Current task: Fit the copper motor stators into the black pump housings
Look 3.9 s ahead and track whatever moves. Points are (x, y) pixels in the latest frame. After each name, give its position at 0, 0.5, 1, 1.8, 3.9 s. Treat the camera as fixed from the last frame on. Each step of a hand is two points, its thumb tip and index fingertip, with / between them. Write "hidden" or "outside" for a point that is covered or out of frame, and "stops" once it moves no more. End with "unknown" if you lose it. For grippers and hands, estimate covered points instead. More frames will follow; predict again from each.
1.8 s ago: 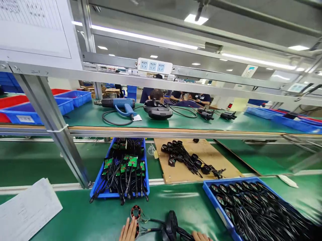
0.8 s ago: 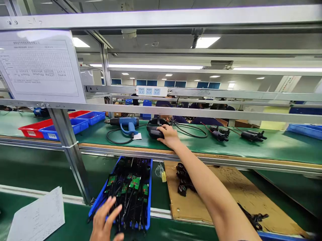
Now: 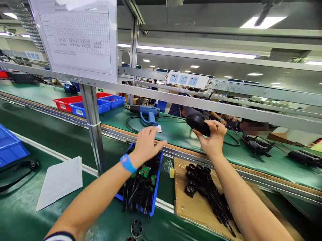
black headset with strap: (198, 124) (186, 116) (124, 103) (129, 115) (129, 115)
blue heat gun: (147, 112) (149, 114) (178, 124) stops
left hand: (164, 143)/(158, 131) (157, 127)/(153, 117) (180, 143)/(179, 130) (185, 135)/(176, 127) (179, 131)/(173, 133)
right hand: (196, 129)/(202, 122) (182, 119)/(187, 111) (126, 111)/(125, 102) (201, 120)/(202, 118) (204, 131)/(210, 134)

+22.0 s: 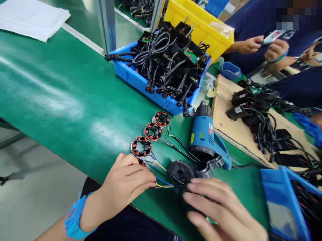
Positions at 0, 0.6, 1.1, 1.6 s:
left hand: (155, 182)/(155, 181) (153, 183)/(155, 181) (157, 186)/(156, 186) (159, 188)/(159, 187)
right hand: (192, 212)/(188, 201) (165, 188)/(161, 185) stops

